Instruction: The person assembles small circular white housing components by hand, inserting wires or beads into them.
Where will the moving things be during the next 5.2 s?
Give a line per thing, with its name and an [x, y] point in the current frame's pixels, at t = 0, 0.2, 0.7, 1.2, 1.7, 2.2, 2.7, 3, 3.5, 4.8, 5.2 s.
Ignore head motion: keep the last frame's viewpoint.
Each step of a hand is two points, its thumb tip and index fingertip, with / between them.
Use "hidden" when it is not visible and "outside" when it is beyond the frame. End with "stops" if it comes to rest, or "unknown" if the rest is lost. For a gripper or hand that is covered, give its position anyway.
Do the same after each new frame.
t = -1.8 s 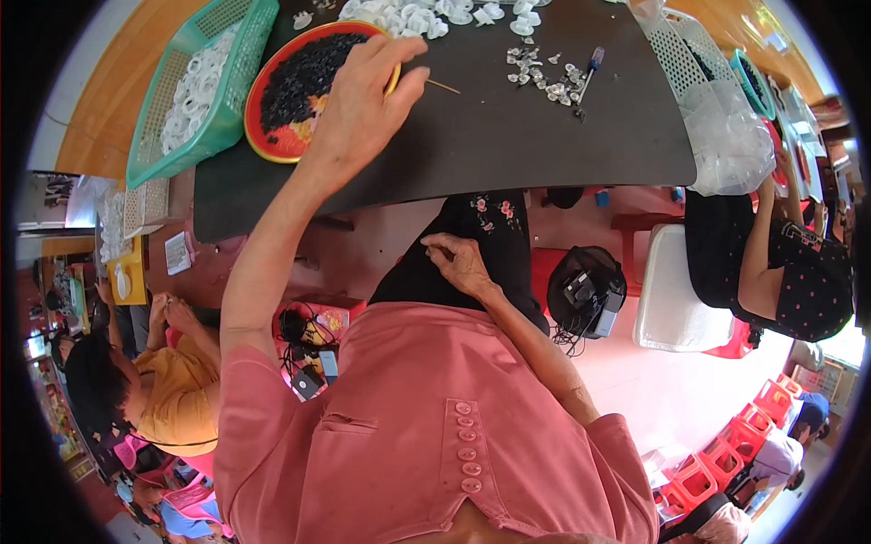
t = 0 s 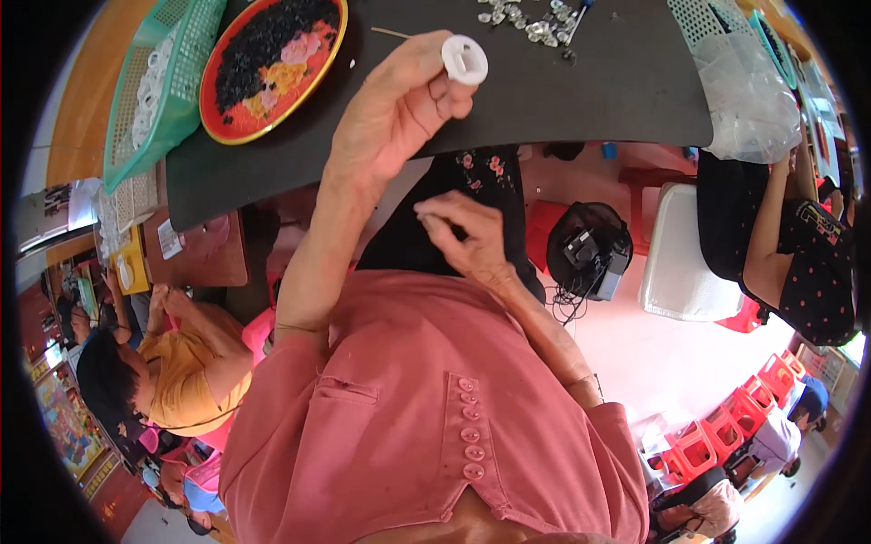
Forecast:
white round housing: [464, 60] [442, 117] [450, 135] [453, 135] [446, 128] [455, 133] [458, 138] [459, 139] [458, 143] [409, 112] [411, 120]
left hand: [424, 40]/[460, 34] [405, 103]/[438, 90] [399, 130]/[448, 109] [422, 126]/[454, 108] [416, 121]/[455, 101] [425, 126]/[453, 116] [428, 130]/[461, 119] [432, 131]/[461, 124] [429, 134]/[459, 123] [374, 104]/[407, 93] [377, 111]/[411, 99]
right hand: [431, 216]/[422, 206] [470, 180]/[484, 141] [437, 159]/[451, 111] [445, 163]/[454, 107] [448, 140]/[449, 91] [509, 26]/[502, 15] [521, 15]/[520, 1] [518, 7]/[505, 2] [453, 10]/[458, 11] [429, 116]/[411, 110] [424, 126]/[414, 116]

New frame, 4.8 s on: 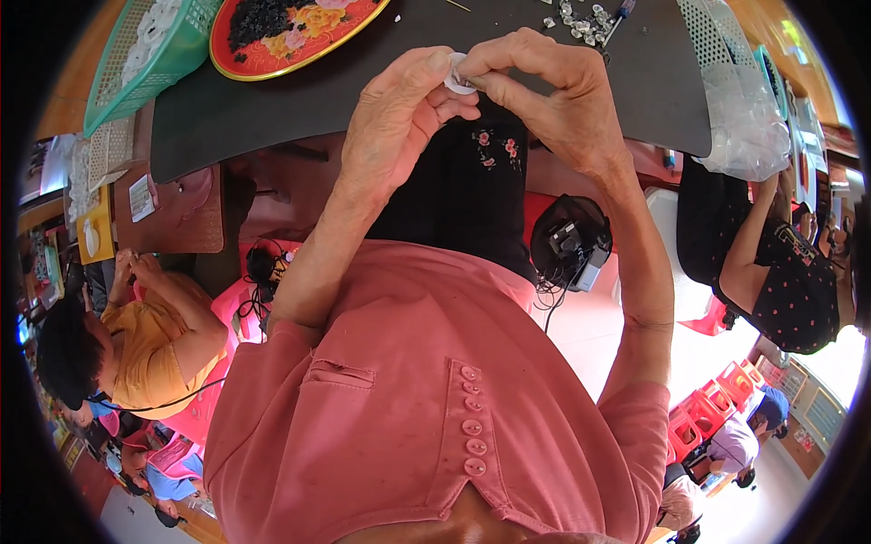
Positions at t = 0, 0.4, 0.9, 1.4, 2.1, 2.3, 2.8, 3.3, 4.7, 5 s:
white round housing: [460, 75] [462, 83] [471, 92] [468, 93] [470, 86] [470, 87] [451, 99] [459, 88] [401, 92] [395, 97]
small metal contact clip: [461, 76] [461, 86] [474, 91] [469, 96] [470, 86] [469, 87] [462, 87] [456, 88] hidden hidden
left hand: [427, 59]/[458, 57] [432, 65]/[462, 63] [441, 68]/[474, 72] [432, 63]/[479, 76] [431, 63]/[471, 70] [428, 61]/[472, 76] [414, 69]/[451, 69] [418, 70]/[463, 67] [366, 64]/[407, 52] [368, 70]/[412, 60]
right hand: [484, 83]/[470, 72] [479, 91]/[473, 79] [491, 96]/[483, 84] [482, 108]/[476, 82] [491, 100]/[476, 76] [509, 89]/[495, 66] [479, 105]/[453, 79] [461, 120]/[471, 64] [418, 98]/[369, 67] [410, 104]/[364, 75]

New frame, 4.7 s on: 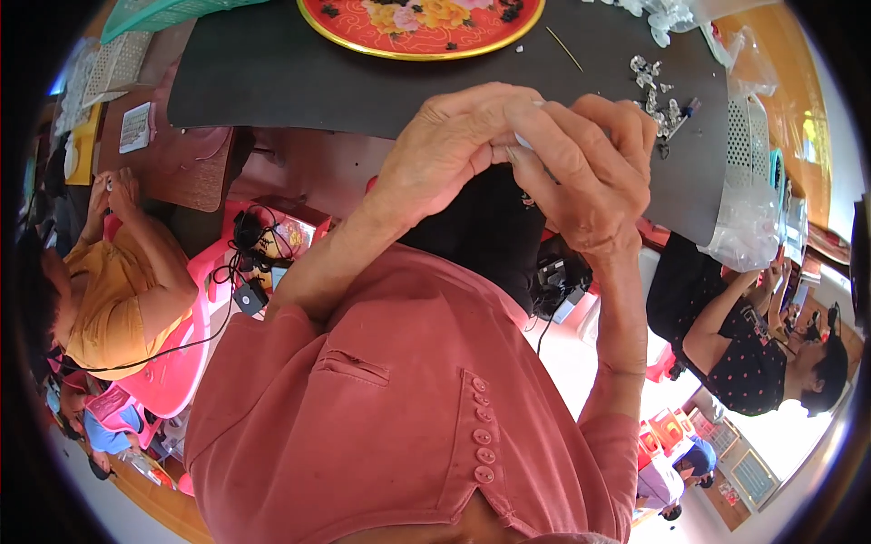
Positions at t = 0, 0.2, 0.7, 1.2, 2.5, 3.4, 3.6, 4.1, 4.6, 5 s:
white round housing: [524, 140] [514, 141] [485, 106] [474, 103] [476, 104] [535, 116] [542, 123] [550, 138] stops
small black plastic insert: hidden hidden hidden [421, 13] [431, 7] [540, 110] [550, 120] [568, 134] [557, 134] [559, 140]
left hand: [503, 97]/[535, 98] [499, 102]/[533, 106] [454, 76]/[496, 89] [444, 74]/[488, 84] [445, 75]/[487, 84] [510, 92]/[541, 98] [523, 101]/[551, 107] [534, 107]/[558, 128] [530, 106]/[552, 132] [526, 108]/[553, 132]
right hand: [527, 146]/[521, 112] [519, 150]/[509, 115] [476, 30]/[464, 10] [423, 15]/[431, 9] [444, 8]/[440, 0] [560, 120]/[555, 110] [567, 131]/[566, 121] [585, 145]/[591, 133] [574, 142]/[576, 132] [575, 145]/[574, 141]

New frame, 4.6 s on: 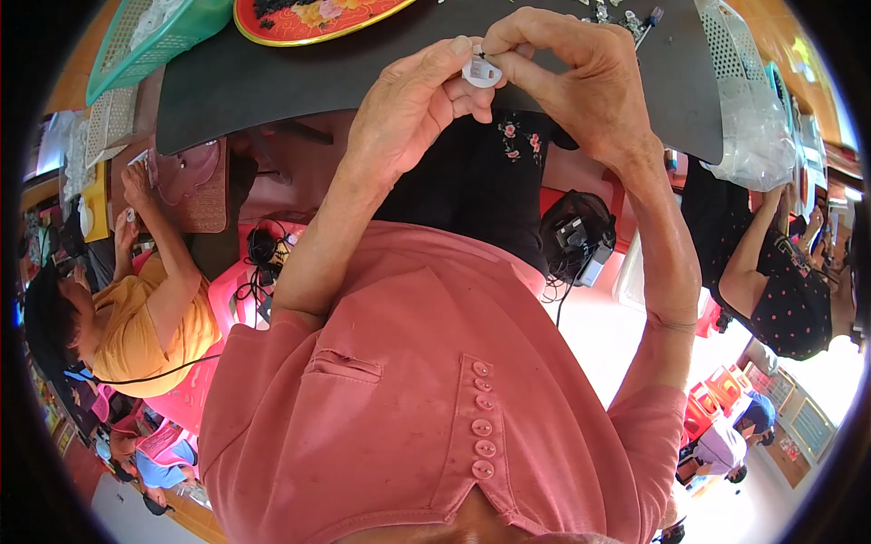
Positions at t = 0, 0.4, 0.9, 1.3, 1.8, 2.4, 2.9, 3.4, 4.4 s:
white round housing: [482, 67] [483, 70] [488, 68] [484, 66] [484, 71] [489, 72] [488, 72] [490, 71] [500, 74]
small black plastic insert: [482, 54] [484, 58] [484, 55] [482, 52] [481, 56] [488, 57] [489, 60] [487, 55] [503, 59]
left hand: [452, 41]/[490, 62] [450, 44]/[493, 62] [456, 39]/[499, 59] [453, 40]/[496, 54] [460, 44]/[500, 57] [467, 47]/[502, 63] [466, 47]/[504, 62] [468, 47]/[502, 62] [480, 51]/[514, 62]
right hand: [503, 57]/[500, 47] [503, 59]/[499, 55] [511, 59]/[512, 57] [503, 56]/[500, 48] [507, 58]/[498, 51] [505, 65]/[501, 53] [514, 69]/[508, 66] [508, 59]/[504, 52] [524, 63]/[524, 48]

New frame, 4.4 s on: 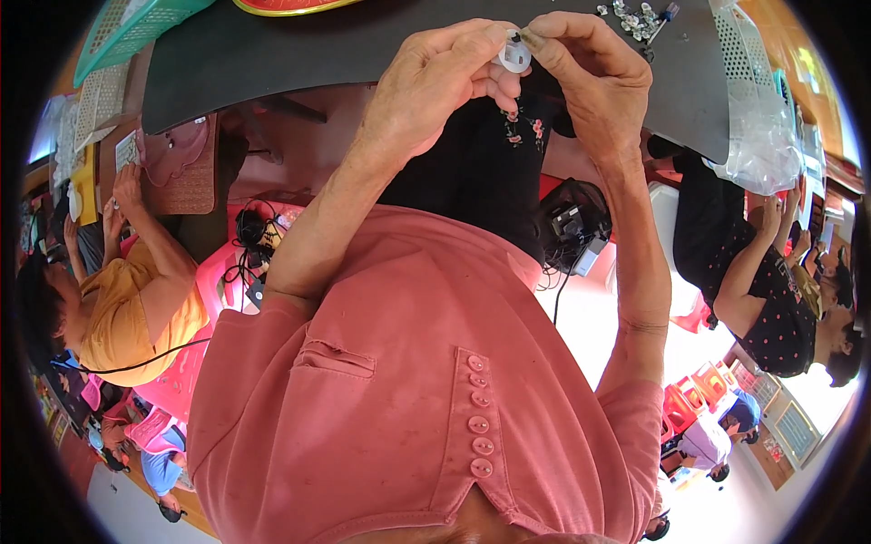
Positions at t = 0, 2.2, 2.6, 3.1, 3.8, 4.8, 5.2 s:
white round housing: [513, 53] [513, 55] [515, 59] [517, 58] [520, 67] [529, 60] [525, 68]
small black plastic insert: [516, 38] [514, 41] [511, 46] [518, 44] hidden [529, 49] [529, 55]
left hand: [494, 27]/[528, 43] [494, 30]/[528, 52] [494, 34]/[531, 52] [492, 31]/[530, 48] [505, 34]/[531, 56] [511, 33]/[539, 55] [515, 39]/[538, 64]
right hand: [538, 45]/[539, 29] [525, 75]/[521, 37] [522, 81]/[521, 40] [522, 80]/[531, 37] [518, 83]/[524, 53] [526, 83]/[529, 45] [534, 74]/[536, 47]

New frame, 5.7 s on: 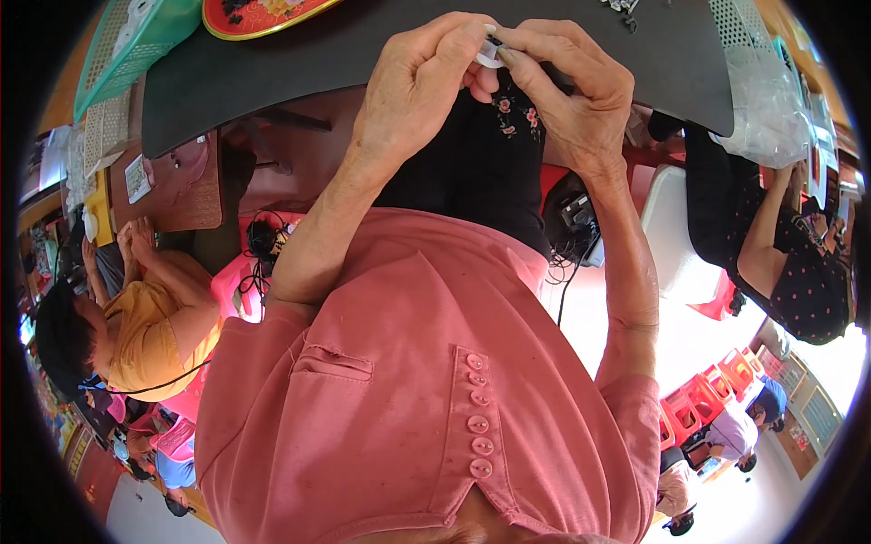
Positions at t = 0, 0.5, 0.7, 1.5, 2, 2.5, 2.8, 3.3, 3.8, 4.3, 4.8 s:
left hand: [473, 25]/[501, 39] [474, 31]/[505, 35] [476, 35]/[505, 34] [461, 38]/[491, 30] [471, 42]/[496, 34] [478, 42]/[506, 36] [478, 41]/[511, 40] [477, 41]/[507, 38] [466, 30]/[503, 39] [480, 35]/[516, 43] [481, 31]/[512, 46]
right hand: [510, 59]/[507, 37] [512, 53]/[509, 34] [512, 50]/[511, 34] [525, 59]/[526, 48] [517, 55]/[518, 47] [521, 46]/[528, 45] [521, 45]/[530, 46] [516, 49]/[525, 49] [521, 57]/[502, 34] [529, 76]/[508, 43] [527, 81]/[514, 45]

